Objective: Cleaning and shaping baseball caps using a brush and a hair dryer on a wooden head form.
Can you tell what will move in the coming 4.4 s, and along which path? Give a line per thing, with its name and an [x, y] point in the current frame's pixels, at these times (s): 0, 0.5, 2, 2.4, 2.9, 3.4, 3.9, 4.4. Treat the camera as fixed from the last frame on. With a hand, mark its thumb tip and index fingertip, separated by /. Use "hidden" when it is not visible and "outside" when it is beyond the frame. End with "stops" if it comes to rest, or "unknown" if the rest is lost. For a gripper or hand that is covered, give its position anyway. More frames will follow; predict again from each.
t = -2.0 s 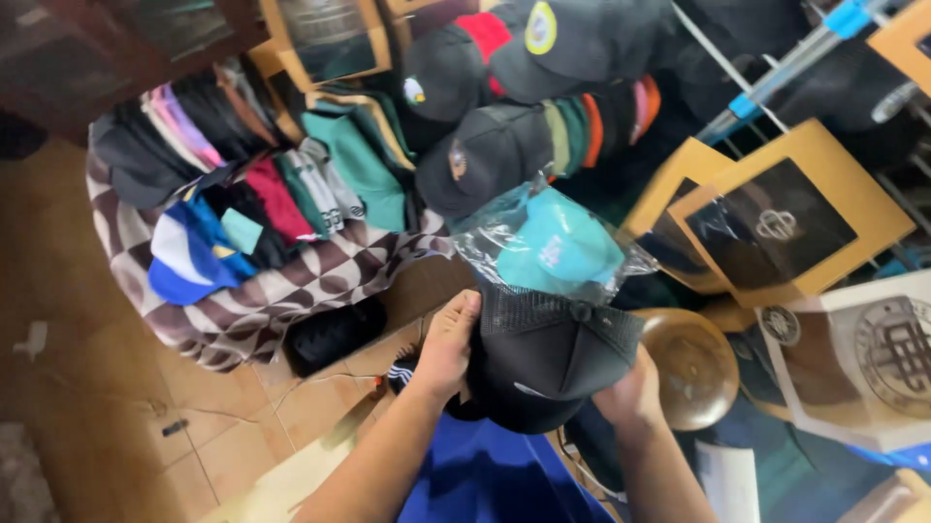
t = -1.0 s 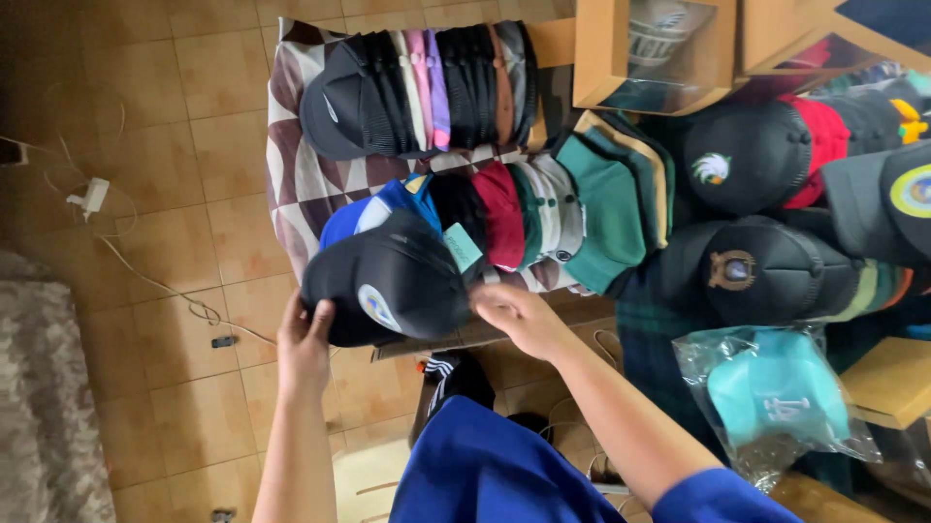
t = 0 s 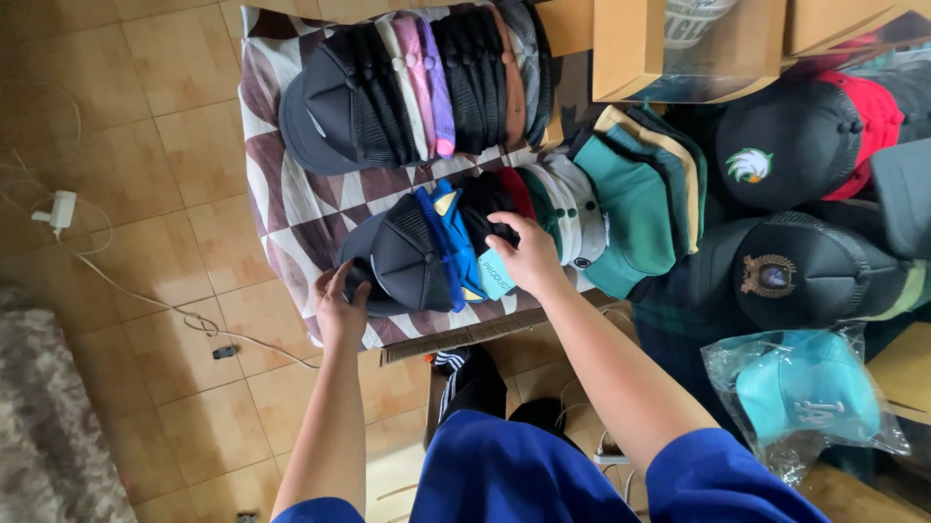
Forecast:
black mesh cap with round badge: [396, 261] [399, 258] [447, 281] hidden hidden hidden hidden hidden
left hand: [365, 284]/[346, 262] [371, 283]/[351, 258] [487, 321]/[491, 302] outside outside outside outside outside
right hand: [488, 237]/[491, 217] [500, 238]/[499, 220] [675, 411]/[666, 390] outside outside outside outside outside

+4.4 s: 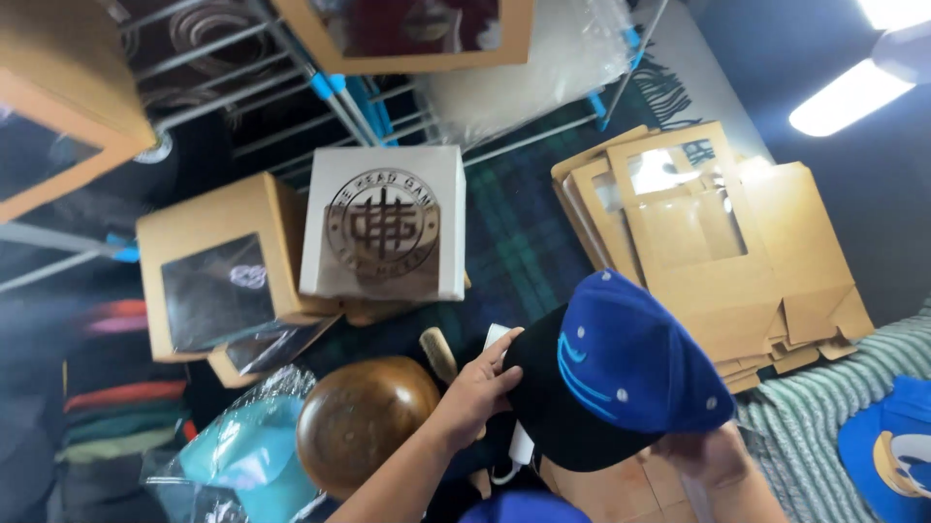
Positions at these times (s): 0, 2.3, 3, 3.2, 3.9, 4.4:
blue cap with black brim: [618, 370] [328, 498] [346, 481] [360, 454] [369, 450] [357, 461]
wooden brush: [441, 356] [441, 356] [441, 356] [441, 356] [468, 384] [454, 354]
left hand: [522, 367]/[523, 329] outside [394, 518]/[296, 472] [359, 495]/[320, 451] [348, 490]/[354, 483] [368, 517]/[342, 489]
right hand: [666, 373]/[660, 376] [375, 456]/[407, 386] [383, 417]/[397, 371] [433, 430]/[432, 396] [472, 425]/[472, 410] [472, 424]/[455, 394]

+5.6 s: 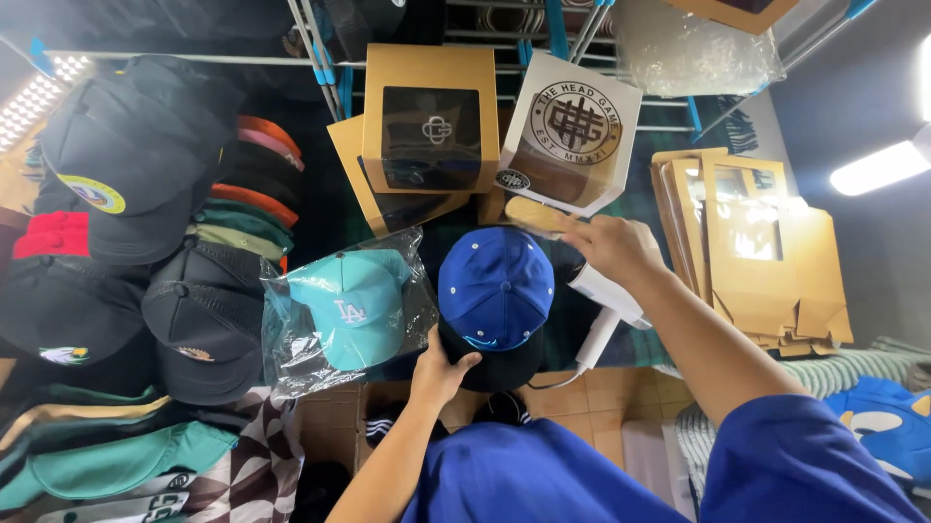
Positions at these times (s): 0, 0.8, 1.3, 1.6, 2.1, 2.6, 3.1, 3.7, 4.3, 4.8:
wooden brush: [544, 221] [551, 350] [523, 261] [554, 279] [530, 248] [436, 327] [413, 285] [558, 246] [569, 308] [513, 392]
left hand: [478, 353]/[442, 327] [481, 347]/[443, 326] [480, 347]/[445, 328] [477, 350]/[443, 330] [478, 349]/[442, 329] [479, 352]/[449, 342] [477, 352]/[452, 348] [474, 351]/[451, 340] [455, 338]/[449, 329] [419, 319]/[446, 323]
right hand: [553, 246]/[569, 248] [559, 373]/[557, 355] [544, 287]/[535, 273] [557, 292]/[556, 287] [551, 278]/[556, 285] [477, 323]/[474, 320] [442, 273]/[444, 268] [575, 272]/[569, 257] [567, 337]/[569, 315] [530, 419]/[526, 398]

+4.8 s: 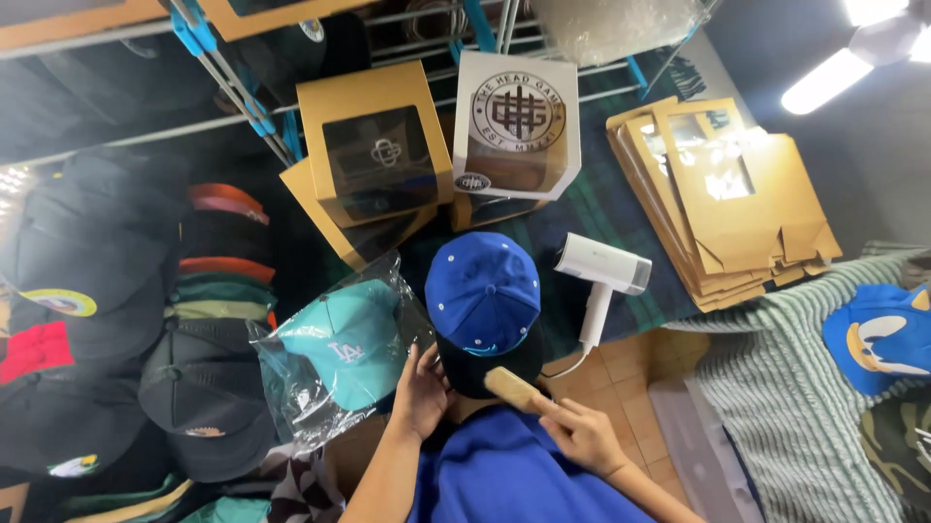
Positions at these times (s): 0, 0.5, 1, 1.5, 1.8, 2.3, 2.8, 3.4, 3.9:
wooden brush: [521, 392] [437, 358] [544, 301] [566, 310] [562, 319] [549, 371] [448, 368] [512, 311] [490, 274]
left hand: [416, 341]/[444, 338] [405, 351]/[458, 350] [447, 354]/[455, 351] [458, 360]/[458, 347] [460, 359]/[460, 348] [459, 360]/[462, 346] [409, 352]/[455, 358] [470, 356]/[466, 350] [475, 355]/[473, 352]
right hand: [547, 412]/[538, 392] [477, 379]/[460, 362] [565, 334]/[560, 308] [578, 349]/[574, 323] [578, 355]/[573, 330] [578, 400]/[569, 375] [484, 393]/[469, 372] [546, 332]/[536, 322] [536, 284]/[543, 289]

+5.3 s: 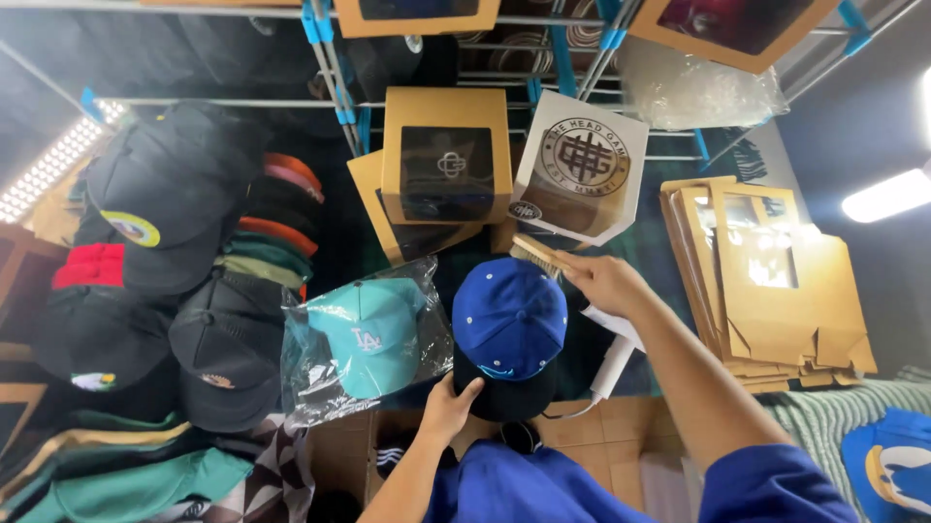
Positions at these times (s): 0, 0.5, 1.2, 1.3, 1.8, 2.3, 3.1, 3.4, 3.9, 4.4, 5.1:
blue cap with black brim: [508, 333] [516, 316] [505, 334] [506, 331] [507, 331] [534, 324] [518, 325] [511, 327] [515, 327] [535, 304] [508, 328]
wooden brush: [543, 257] [453, 359] [583, 342] [575, 362] [561, 314] stops
white hair dryer: [618, 330] [618, 330] [618, 330] [618, 330] [618, 330] [626, 325] [624, 374] [626, 328] [594, 254] [494, 275] [416, 263]
left hand: [482, 378]/[473, 371] [486, 378]/[477, 377] [480, 381]/[472, 377] [480, 380]/[473, 381] [471, 366]/[442, 325] [521, 320]/[517, 289] [520, 330]/[502, 288] [518, 336]/[495, 285] [522, 335]/[494, 284] [507, 314]/[470, 270] [428, 283]/[408, 280]
right hand: [565, 273]/[554, 258] [471, 349]/[477, 353] [588, 372]/[585, 354] [578, 389]/[567, 390] [592, 347]/[597, 344] [611, 366]/[616, 352] [603, 419]/[607, 403] [614, 369]/[620, 359] [602, 305]/[611, 277] [519, 324]/[504, 305] [510, 286]/[507, 287]

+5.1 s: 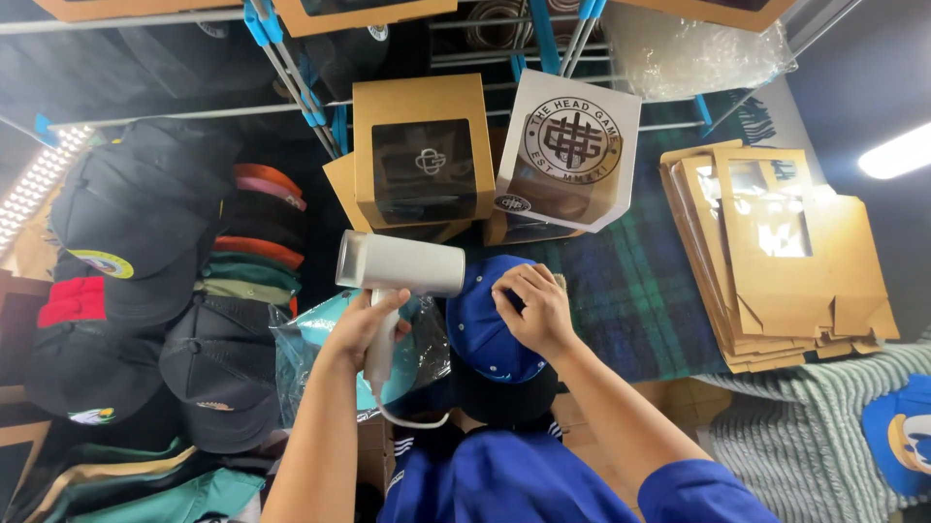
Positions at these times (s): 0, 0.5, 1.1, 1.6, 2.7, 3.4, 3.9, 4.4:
white hair dryer: [399, 272] [390, 329] [398, 337] [401, 310] [444, 421] [467, 461] [553, 445] [592, 401]
left hand: [411, 293]/[394, 287] [408, 362]/[399, 356] [415, 369]/[412, 372] [413, 345]/[410, 337] [478, 422]/[458, 414] [501, 455]/[485, 451] [563, 457]/[514, 428] [595, 429]/[552, 387]
right hand: [496, 289]/[493, 291] [501, 288]/[497, 265] [505, 287]/[499, 266] [512, 286]/[499, 268] [493, 328]/[473, 306] [488, 325]/[468, 304] [490, 327]/[470, 305] [622, 326]/[607, 327]

